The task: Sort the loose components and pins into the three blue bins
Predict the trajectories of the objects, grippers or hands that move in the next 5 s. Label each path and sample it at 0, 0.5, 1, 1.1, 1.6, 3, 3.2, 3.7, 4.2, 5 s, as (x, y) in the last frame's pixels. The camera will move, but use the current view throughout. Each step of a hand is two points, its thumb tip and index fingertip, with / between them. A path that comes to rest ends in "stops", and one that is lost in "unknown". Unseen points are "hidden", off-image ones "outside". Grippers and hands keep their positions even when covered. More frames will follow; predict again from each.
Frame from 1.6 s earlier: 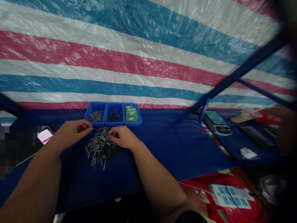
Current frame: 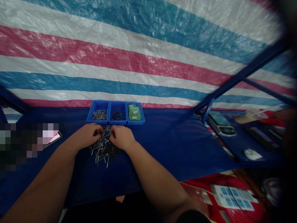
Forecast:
small black component: hidden hidden hidden hidden hidden (108, 128) (109, 128) (117, 121) hidden hidden
left hand: (99, 134)/(103, 133) (98, 133)/(101, 133) (98, 135)/(101, 134) (98, 136)/(101, 135) (98, 136)/(101, 133) (108, 128)/(106, 125) (107, 128)/(106, 123) (102, 137)/(101, 135) (100, 136)/(102, 136) (100, 120)/(99, 118)
right hand: (113, 135)/(112, 132) (114, 134)/(113, 133) (113, 131)/(111, 127) (111, 135)/(109, 131) (111, 135)/(110, 133) (109, 130)/(110, 130) (111, 130)/(112, 130) (116, 124)/(116, 122) (111, 140)/(108, 137) (113, 139)/(112, 137)

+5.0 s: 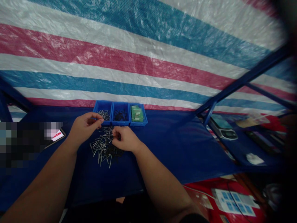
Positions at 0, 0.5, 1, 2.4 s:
left hand: (104, 120)/(102, 118) (103, 127)/(103, 125) (104, 138)/(109, 138) (100, 116)/(97, 114)
right hand: (116, 139)/(115, 138) (121, 125)/(120, 124) (117, 136)/(115, 136) (113, 141)/(111, 140)

